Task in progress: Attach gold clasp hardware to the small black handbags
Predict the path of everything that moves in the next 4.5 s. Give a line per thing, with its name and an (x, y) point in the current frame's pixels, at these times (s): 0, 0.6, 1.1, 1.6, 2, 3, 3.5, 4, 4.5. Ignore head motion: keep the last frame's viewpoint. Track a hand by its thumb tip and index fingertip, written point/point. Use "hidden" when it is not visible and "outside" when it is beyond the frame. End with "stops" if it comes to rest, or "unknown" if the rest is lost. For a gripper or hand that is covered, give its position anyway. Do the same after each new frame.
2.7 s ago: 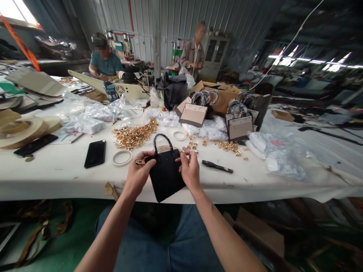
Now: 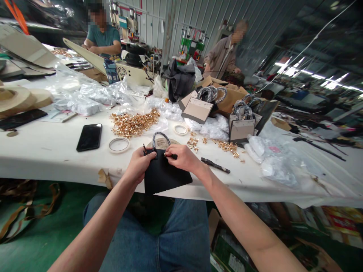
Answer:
small black handbag panel with handle and gold clasp: (167, 170) (166, 170) (166, 171) (167, 171) (169, 170) (169, 171) (169, 168) (174, 174) (174, 199)
left hand: (159, 153)/(156, 151) (159, 153)/(155, 151) (159, 153)/(155, 151) (161, 152)/(158, 150) (161, 152)/(159, 151) (165, 155)/(154, 151) (166, 157)/(154, 150) (166, 175)/(166, 174) (170, 211)/(175, 207)
right hand: (168, 156)/(166, 160) (166, 157)/(167, 161) (166, 157)/(167, 161) (169, 158)/(167, 163) (168, 155)/(163, 150) (166, 157)/(167, 146) (168, 157)/(170, 148) (179, 173)/(176, 167) (187, 200)/(185, 198)

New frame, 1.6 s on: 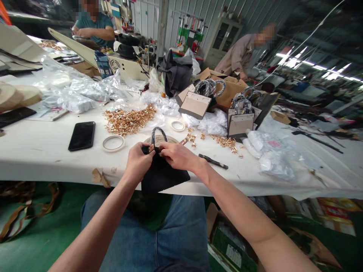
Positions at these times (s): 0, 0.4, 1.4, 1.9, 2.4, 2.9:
small black handbag panel with handle and gold clasp: (163, 169) (165, 168) (165, 169) (165, 166) (168, 173) (166, 201)
left hand: (156, 150)/(153, 148) (156, 150)/(154, 149) (160, 153)/(149, 149) (162, 155)/(150, 148) (160, 174)/(160, 174) (163, 213)/(168, 210)
right hand: (165, 156)/(163, 161) (164, 153)/(159, 148) (161, 155)/(163, 143) (164, 155)/(166, 145) (174, 173)/(171, 166) (181, 201)/(178, 200)

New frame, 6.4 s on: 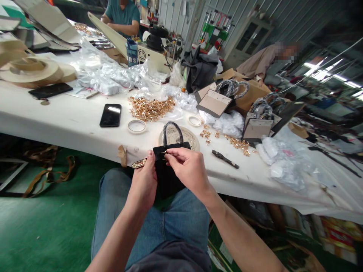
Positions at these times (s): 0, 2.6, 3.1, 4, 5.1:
right hand: (166, 155)/(164, 152) (249, 151)/(249, 154) (183, 147)/(180, 149) (187, 150)/(183, 153) (183, 152)/(181, 158)

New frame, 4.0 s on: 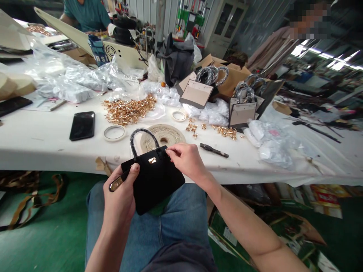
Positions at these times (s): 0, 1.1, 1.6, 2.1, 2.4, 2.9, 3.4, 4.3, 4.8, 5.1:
small black handbag panel with handle and gold clasp: (154, 178) (156, 178) (157, 178) (156, 178) (157, 180) (160, 180) (160, 179) (161, 183) (181, 175) (192, 177)
left hand: (141, 163)/(136, 160) (142, 162)/(139, 162) (144, 160)/(141, 159) (142, 161)/(138, 159) (141, 165)/(137, 162) (146, 170)/(143, 163) (142, 172)/(139, 164) (143, 171)/(143, 166) (124, 191)/(166, 173) (159, 179)/(178, 165)
right hand: (169, 151)/(166, 154) (166, 153)/(165, 160) (168, 155)/(163, 159) (166, 155)/(162, 152) (169, 154)/(188, 133) (171, 155)/(171, 155) (170, 155)/(169, 153) (142, 192)/(147, 163) (172, 184)/(166, 163) (188, 176)/(185, 167)

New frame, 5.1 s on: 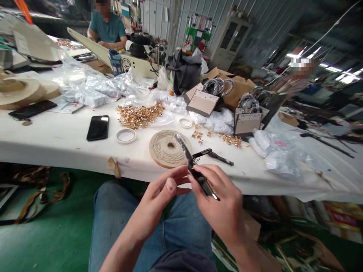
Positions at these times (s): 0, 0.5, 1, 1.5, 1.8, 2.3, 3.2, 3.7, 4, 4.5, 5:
small black handbag panel with handle and gold clasp: (200, 178) (206, 208) (182, 184) (174, 154) (173, 155) (172, 155) stops
left hand: (171, 178)/(187, 167) (172, 229)/(172, 175) (164, 174)/(164, 174) (160, 140)/(157, 144) (160, 140)/(157, 139) stops
right hand: (196, 178)/(194, 169) (233, 170)/(227, 163) (199, 159)/(196, 155) (185, 138)/(184, 138) (184, 139)/(184, 135) (184, 139)/(190, 132) (186, 141)/(197, 130) (185, 141)/(186, 133) stops

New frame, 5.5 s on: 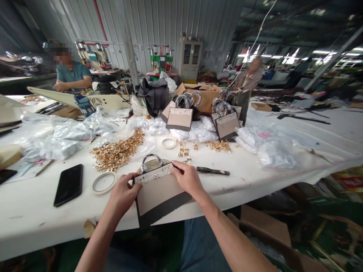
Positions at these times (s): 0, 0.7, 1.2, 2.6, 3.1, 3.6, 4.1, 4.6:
left hand: (141, 180)/(141, 175) (138, 182)/(141, 176) (138, 183)/(141, 176) (137, 185)/(141, 176) (138, 184)/(141, 176) (137, 184)/(140, 176) (137, 186)/(140, 177) (138, 188)/(140, 178)

